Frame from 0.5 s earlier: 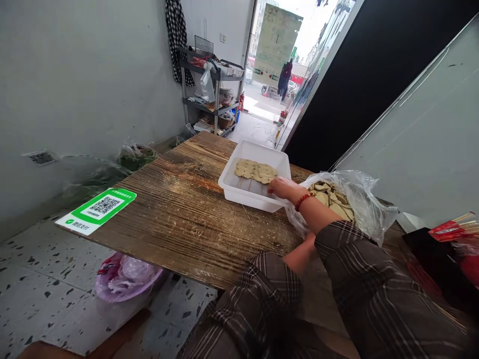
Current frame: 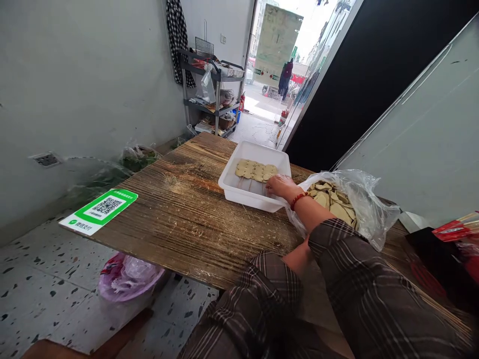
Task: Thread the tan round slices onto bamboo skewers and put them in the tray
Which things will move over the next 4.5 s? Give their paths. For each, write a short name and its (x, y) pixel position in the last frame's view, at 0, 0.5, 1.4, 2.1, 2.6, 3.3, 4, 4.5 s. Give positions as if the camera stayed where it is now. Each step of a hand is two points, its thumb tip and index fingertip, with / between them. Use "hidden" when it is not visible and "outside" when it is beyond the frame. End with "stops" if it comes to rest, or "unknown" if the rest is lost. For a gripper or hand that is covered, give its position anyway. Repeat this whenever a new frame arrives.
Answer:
bamboo skewer: hidden hidden hidden hidden hidden (366, 265) (311, 226) (328, 237)
right hand: (271, 192)/(269, 191) (307, 184)/(301, 177) (375, 258)/(375, 241) (384, 276)/(379, 267) (379, 277)/(372, 267) (382, 279)/(373, 269) (405, 273)/(392, 259) (334, 257)/(321, 249)

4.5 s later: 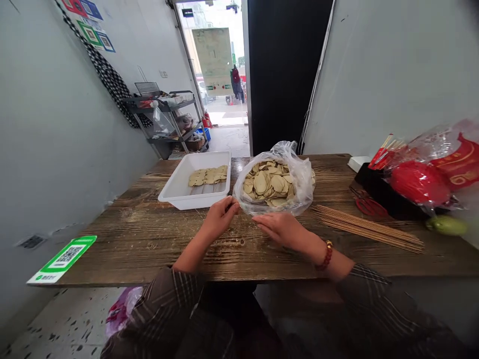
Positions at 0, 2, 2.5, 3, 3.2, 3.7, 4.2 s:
clear plastic bag of tan slices: (273, 182) (282, 189) (280, 191) (279, 190) (280, 190) (275, 185) (280, 181)
bamboo skewer: (249, 211) (314, 189) (313, 193) (313, 192) (313, 193) (311, 190) (301, 205)
right hand: (257, 225)/(249, 223) (312, 174)/(307, 177) (312, 175)/(308, 180) (312, 176)/(308, 180) (312, 176)/(309, 180) (313, 174)/(307, 176) (292, 174)/(288, 177)

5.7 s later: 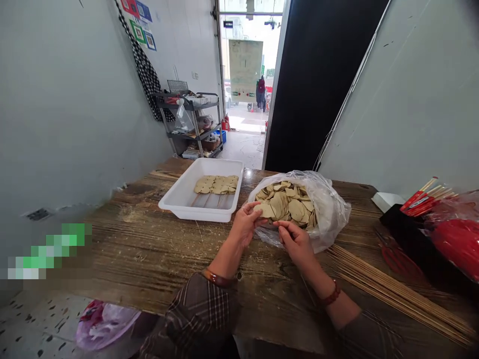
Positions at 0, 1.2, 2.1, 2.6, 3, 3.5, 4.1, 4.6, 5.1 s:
bamboo skewer: (278, 224) hidden (274, 235) (271, 230) (274, 229) (274, 228) (274, 229) (276, 227) (277, 226)
tan round slice: (264, 210) (276, 219) (270, 217) (266, 213) (264, 209) (265, 210) (265, 210) (267, 209) (269, 212)
left hand: (264, 211)/(259, 206) (272, 223)/(271, 217) (267, 218)/(265, 213) (267, 216)/(263, 211) (266, 213)/(261, 207) (267, 213)/(262, 206) (266, 214)/(262, 207) (269, 214)/(266, 208) (273, 217)/(267, 209)

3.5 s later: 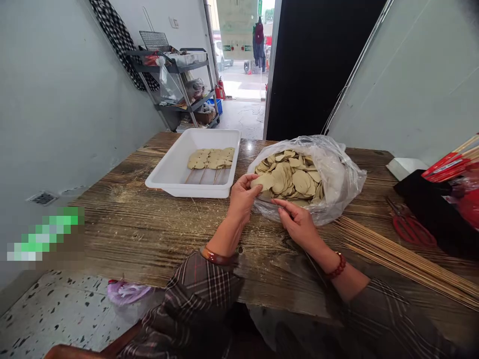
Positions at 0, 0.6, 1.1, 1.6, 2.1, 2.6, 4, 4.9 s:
tan round slice: (263, 182) (263, 183) (265, 182) (267, 185) (267, 186) (261, 189) (275, 188) (276, 188)
left hand: (265, 186)/(259, 178) (265, 187)/(260, 179) (267, 188)/(264, 181) (272, 190)/(266, 181) (268, 186)/(263, 183) (266, 186)/(262, 185) (267, 190)/(266, 188) (274, 186)/(272, 192)
right hand: (279, 210)/(271, 203) (279, 210)/(270, 203) (280, 208)/(271, 201) (281, 207)/(272, 200) (281, 209)/(273, 203) (280, 210)/(273, 204) (280, 206)/(276, 209) (280, 206)/(277, 210)

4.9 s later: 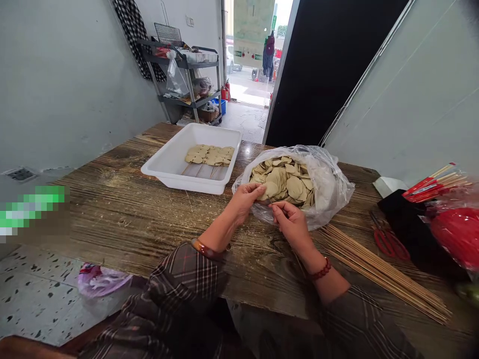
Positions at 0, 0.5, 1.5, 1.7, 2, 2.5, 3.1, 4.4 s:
bamboo skewer: (272, 205) (275, 203) (293, 200) (291, 200) (286, 200) (277, 212) stops
tan round slice: (271, 189) (276, 192) (293, 183) (293, 184) (286, 187) (276, 199) stops
tan round slice: (262, 192) (268, 195) (283, 184) (282, 186) (275, 190) (265, 206) stops
tan round slice: hidden hidden (268, 182) (263, 182) (259, 181) (256, 175) (258, 173) (261, 177)
left hand: (269, 187)/(266, 193) (274, 190)/(269, 200) (269, 178)/(268, 180) (262, 179)/(255, 179) (261, 179)/(253, 176) (256, 175)/(249, 172) (258, 174)/(252, 171) (260, 178)/(255, 175)
right hand: (273, 207)/(269, 211) (274, 206)/(268, 207) (292, 193)/(285, 195) (289, 195)/(283, 196) (285, 200)/(279, 200) (276, 213)/(272, 217) stops

